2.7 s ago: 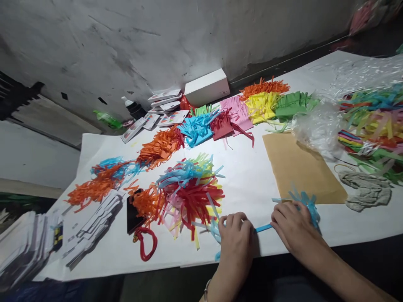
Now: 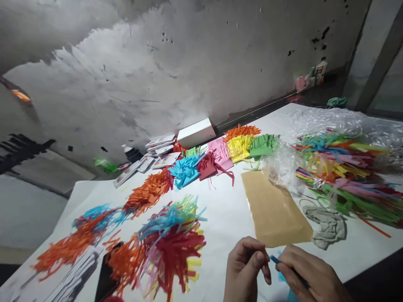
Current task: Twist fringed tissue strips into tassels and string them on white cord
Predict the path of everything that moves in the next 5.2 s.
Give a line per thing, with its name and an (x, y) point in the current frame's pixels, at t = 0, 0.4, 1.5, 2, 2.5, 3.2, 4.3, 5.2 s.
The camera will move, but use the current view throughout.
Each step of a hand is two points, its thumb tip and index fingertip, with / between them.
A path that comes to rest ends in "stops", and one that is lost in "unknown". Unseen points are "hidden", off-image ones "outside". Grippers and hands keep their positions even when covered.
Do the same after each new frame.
blue fringed tissue tassel: (275, 260) (265, 280) (212, 246) (172, 230) stops
stack of orange fringed tissue: (149, 191) (149, 191) (149, 191) (144, 196) (148, 198) (160, 200) (219, 224) (213, 227)
left hand: (261, 255)/(263, 250) (247, 287)/(253, 282) (167, 273)/(177, 268) (135, 197)/(135, 197) (127, 192)/(128, 192) (133, 188)/(144, 195) (208, 227)/(214, 227) (210, 230)/(214, 237)
right hand: (280, 268)/(277, 285) (264, 287)/outside unknown

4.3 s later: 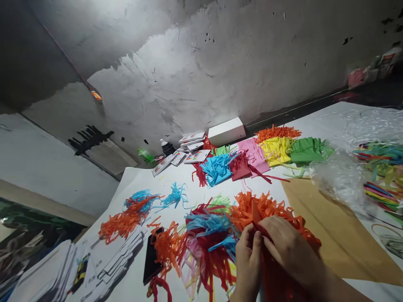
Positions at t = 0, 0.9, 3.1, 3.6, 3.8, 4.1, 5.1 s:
stack of orange fringed tissue: (271, 231) (268, 232) (235, 232) (184, 161) (195, 177) stops
left hand: (259, 231)/(262, 232) (260, 235)/(261, 242) (191, 214)/(193, 217) (177, 162)/(176, 160) (198, 177)/(196, 173) (274, 240)/(264, 192) outside
right hand: (267, 234)/(255, 228) (267, 238)/(265, 235) unknown

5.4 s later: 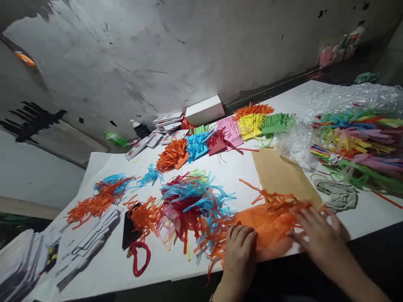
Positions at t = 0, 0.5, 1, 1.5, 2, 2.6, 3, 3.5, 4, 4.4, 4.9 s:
orange fringed tissue strip: (264, 225) (261, 230) (255, 226) (251, 223) (254, 221) (258, 223) (256, 231) (253, 232) (255, 236) (259, 234) (256, 236)
left hand: (250, 237)/(258, 235) (247, 248)/(257, 243) (233, 229)/(240, 229) (221, 229)/(230, 220) (236, 233)/(245, 226) (257, 235)/(260, 236) (241, 236)/(248, 243) (240, 233)/(243, 238) (252, 235)/(254, 243) (243, 237)/(248, 243) (248, 236)/(250, 239)
right hand: (294, 232)/(293, 214) (283, 245)/(265, 239) (269, 217)/(266, 221) (268, 215)/(269, 218) (271, 214)/(272, 220) (272, 236)/(259, 233) (268, 221)/(270, 229) (263, 222)/(261, 227) (266, 236)/(262, 243) (274, 220)/(275, 227) (264, 233)/(261, 243)

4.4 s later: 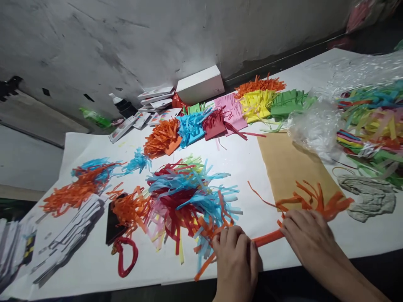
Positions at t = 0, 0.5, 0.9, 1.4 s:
left hand: (247, 241)/(252, 248) (252, 240)/(255, 243) (256, 236)/(260, 243) (249, 239)/(256, 244)
right hand: (286, 224)/(285, 229) (274, 239)/(268, 248) (270, 237)/(266, 246) (283, 223)/(281, 229)

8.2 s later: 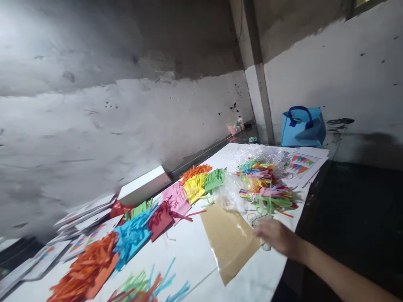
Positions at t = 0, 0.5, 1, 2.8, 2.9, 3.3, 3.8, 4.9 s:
white cord: (211, 273) outside outside (193, 263) (186, 264) (186, 263) (181, 267) (182, 266)
right hand: (256, 237)/(254, 242) (265, 250)/(267, 255) outside (244, 224)/(245, 224) (240, 254)/(241, 260) outside outside outside

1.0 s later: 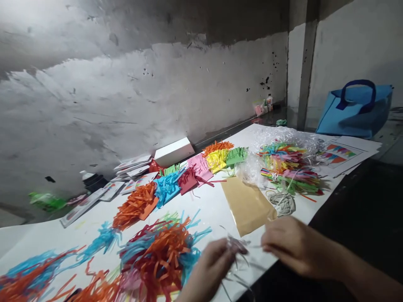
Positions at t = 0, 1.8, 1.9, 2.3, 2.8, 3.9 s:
white cord: (239, 250) (215, 214) (212, 212) (212, 211) (208, 213) (208, 213)
right hand: (267, 247)/(265, 254) (263, 196)/(263, 196) (258, 217)/(258, 221) (241, 279)/(238, 286) (240, 288)/(234, 293) outside/(232, 291)

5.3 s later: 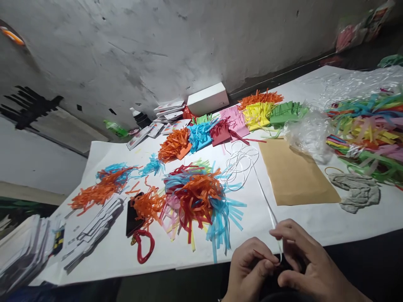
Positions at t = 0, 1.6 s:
left hand: (272, 261)/(280, 263) (220, 215)/(229, 215)

